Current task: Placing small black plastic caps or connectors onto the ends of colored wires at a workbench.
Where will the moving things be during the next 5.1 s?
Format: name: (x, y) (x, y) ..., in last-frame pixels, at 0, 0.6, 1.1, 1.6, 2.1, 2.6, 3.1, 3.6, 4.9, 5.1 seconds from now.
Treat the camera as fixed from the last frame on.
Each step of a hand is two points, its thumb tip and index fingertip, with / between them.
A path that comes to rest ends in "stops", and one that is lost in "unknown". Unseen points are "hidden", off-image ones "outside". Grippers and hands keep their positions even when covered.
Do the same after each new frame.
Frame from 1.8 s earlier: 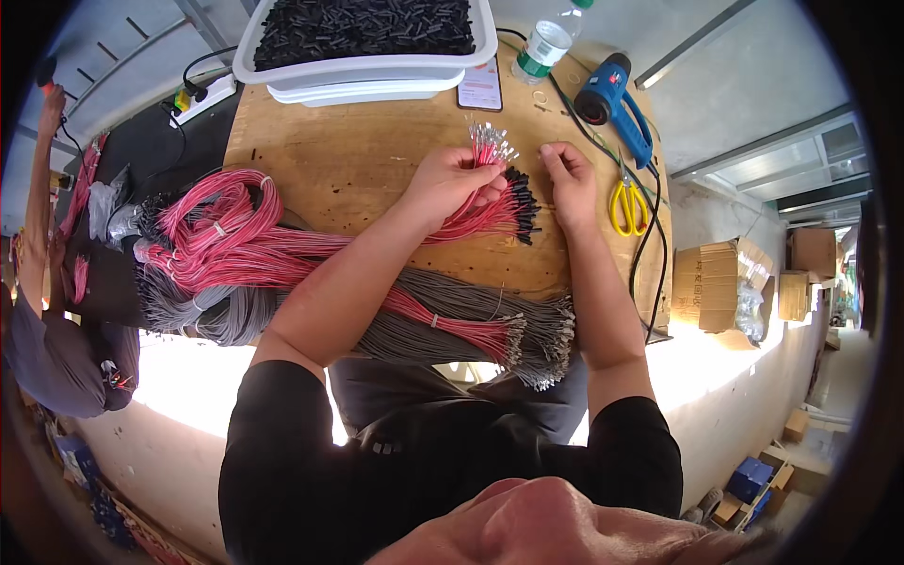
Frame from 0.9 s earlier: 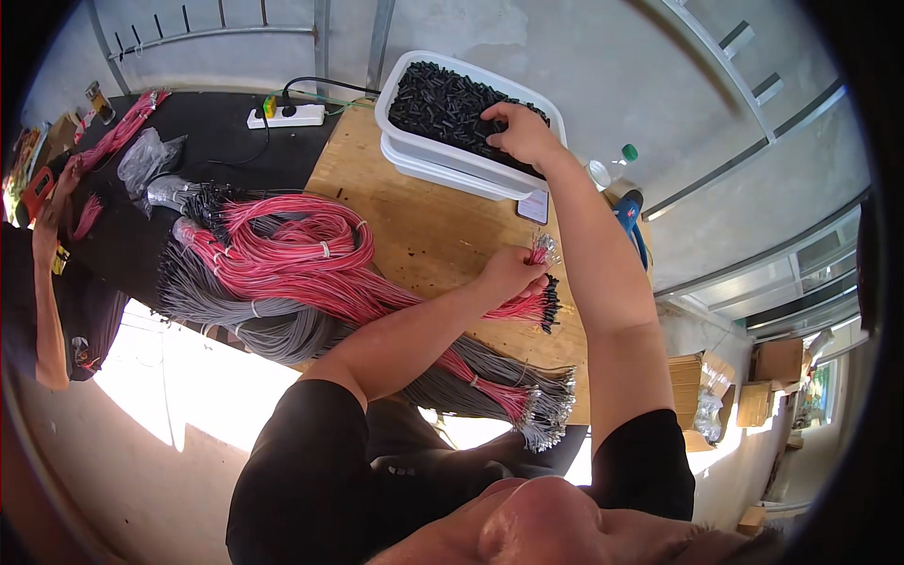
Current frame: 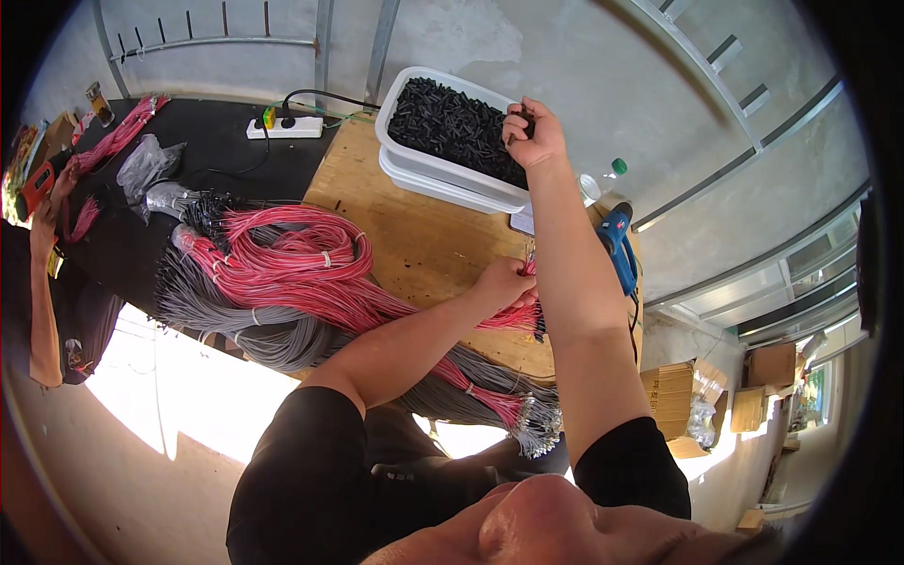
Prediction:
handful of small black plastic caps: (525, 124) (516, 133) (529, 136) (589, 251) (564, 289) (563, 285) hidden hidden hidden hidden
right hand: (519, 99)/(519, 106) (519, 116)/(502, 115) (525, 121)/(518, 118) (590, 231)/(578, 232) (543, 283)/(543, 285) (570, 263)/(555, 268) (547, 218)/(541, 202) (543, 209)/(537, 192) (545, 209)/(542, 190) (550, 213)/(545, 194)

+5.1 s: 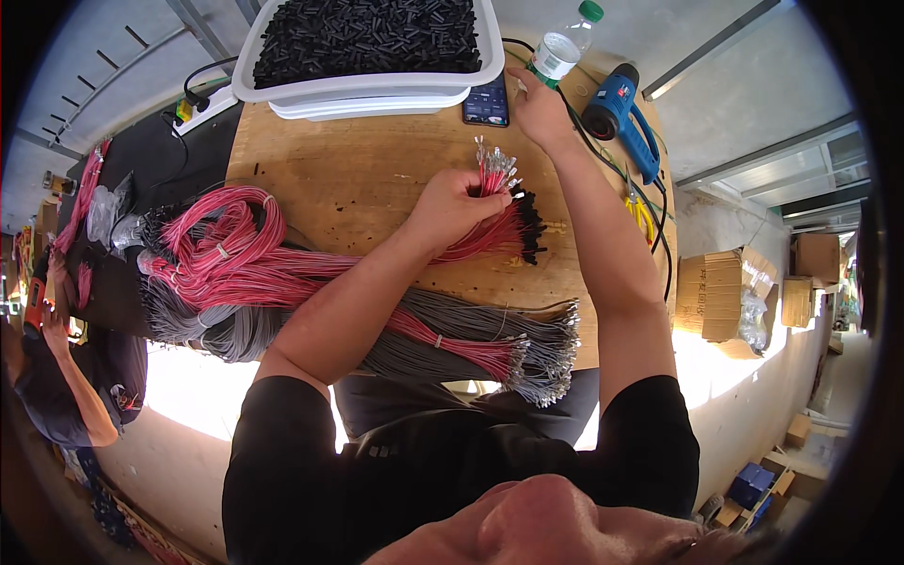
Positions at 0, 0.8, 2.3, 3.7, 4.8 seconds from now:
right hand: (524, 93)/(513, 71) (514, 121)/(494, 95) (550, 180)/(540, 168) (535, 194)/(529, 183) (535, 189)/(529, 184)

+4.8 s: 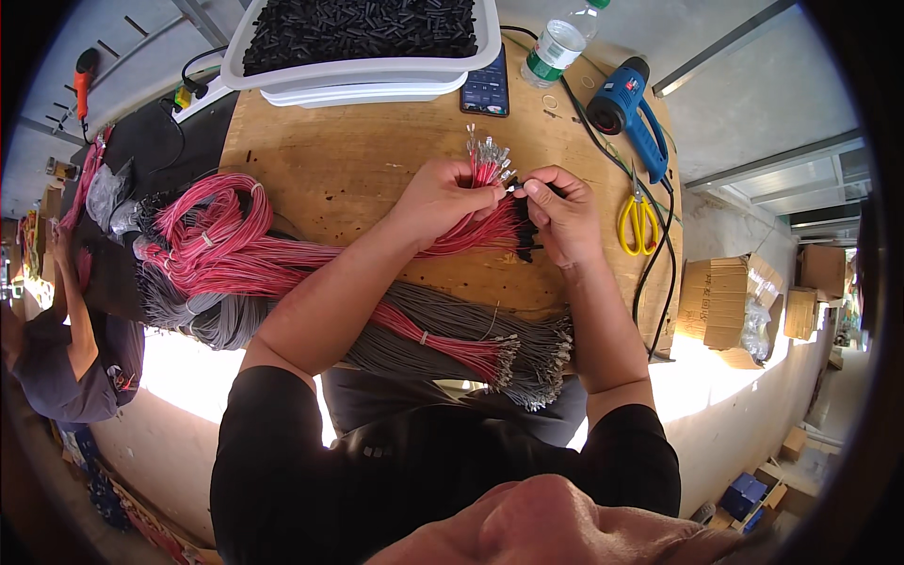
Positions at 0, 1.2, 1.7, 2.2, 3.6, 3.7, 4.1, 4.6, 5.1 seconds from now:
handful of small black plastic caps: (555, 192) (552, 211) (548, 213) (549, 214) (550, 194) (552, 194) (562, 188) (554, 209) (551, 190)
right hand: (532, 182)/(527, 176) (543, 177)/(531, 180) (534, 183)/(526, 183) (535, 184)/(525, 184) (527, 185)/(522, 185) (534, 180)/(524, 182) (565, 168)/(551, 154) (540, 179)/(530, 166) (529, 190)/(528, 179)

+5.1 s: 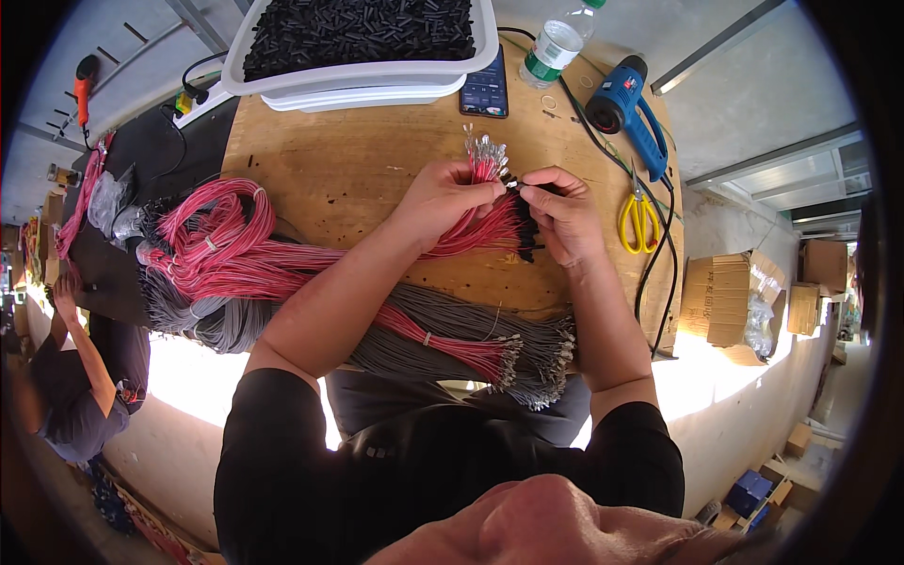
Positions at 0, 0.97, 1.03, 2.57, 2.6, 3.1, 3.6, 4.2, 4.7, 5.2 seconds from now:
left hand: (499, 189)/(500, 192) (501, 196)/(499, 198) (501, 194)/(499, 197) (501, 192)/(503, 191) (501, 192)/(503, 190) (496, 196)/(497, 188) (493, 181)/(496, 176) (491, 177)/(493, 173) (500, 194)/(500, 188) (501, 193)/(501, 196)
right hand: (529, 191)/(528, 179) (524, 193)/(523, 183) (525, 193)/(524, 182) (547, 175)/(539, 174) (550, 173)/(542, 172) (539, 181)/(538, 172) (539, 178)/(534, 173) (511, 198)/(510, 190) (520, 189)/(519, 175) (528, 189)/(518, 186)

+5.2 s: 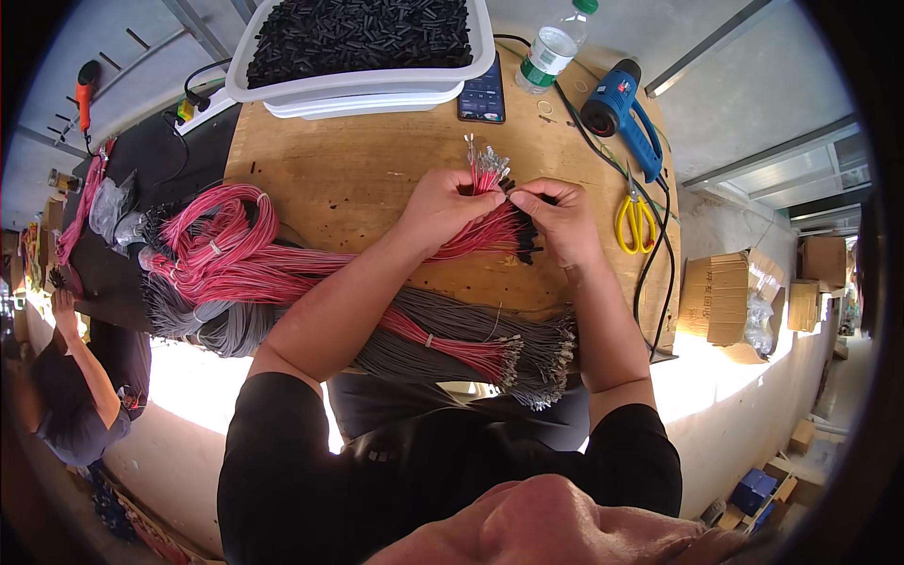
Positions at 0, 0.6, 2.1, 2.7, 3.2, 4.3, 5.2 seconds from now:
handful of small black plastic caps: (548, 199) (567, 200) (560, 198) (553, 200) (548, 194) (553, 194) (552, 216)
right hand: (526, 191)/(517, 189) (562, 169)/(552, 158) (554, 171)/(538, 163) (533, 187)/(531, 177) (522, 194)/(522, 183) (528, 192)/(527, 182) (534, 187)/(526, 185)

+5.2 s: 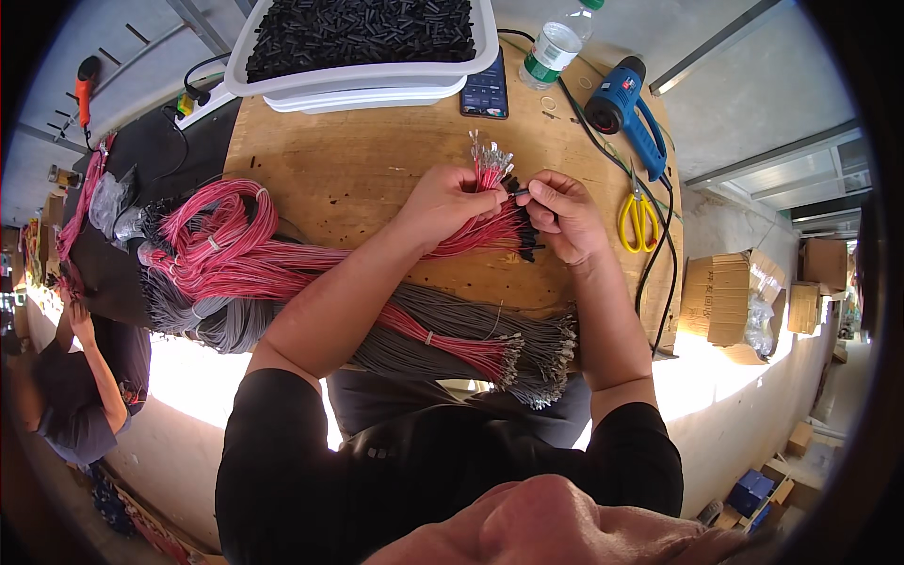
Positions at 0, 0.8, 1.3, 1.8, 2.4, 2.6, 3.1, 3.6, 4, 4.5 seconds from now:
bundle of red wires with metal terminals: (489, 175) (492, 176) (503, 188) (500, 189) (494, 176) (493, 176) (486, 170) (488, 174) (493, 181) (482, 170)
handful of small black plastic caps: (554, 213) (560, 206) (555, 206) (557, 190) (560, 189) (559, 190) (557, 191) (553, 193) (549, 196) (578, 179)
right hand: (536, 183)/(527, 182) (546, 173)/(539, 169) (539, 177)/(532, 166) (531, 184)/(528, 168) (534, 184)/(529, 171) (534, 184)/(530, 172) (531, 186)/(532, 180) (528, 189)/(529, 188) (522, 192)/(522, 191) (582, 158)/(569, 153)

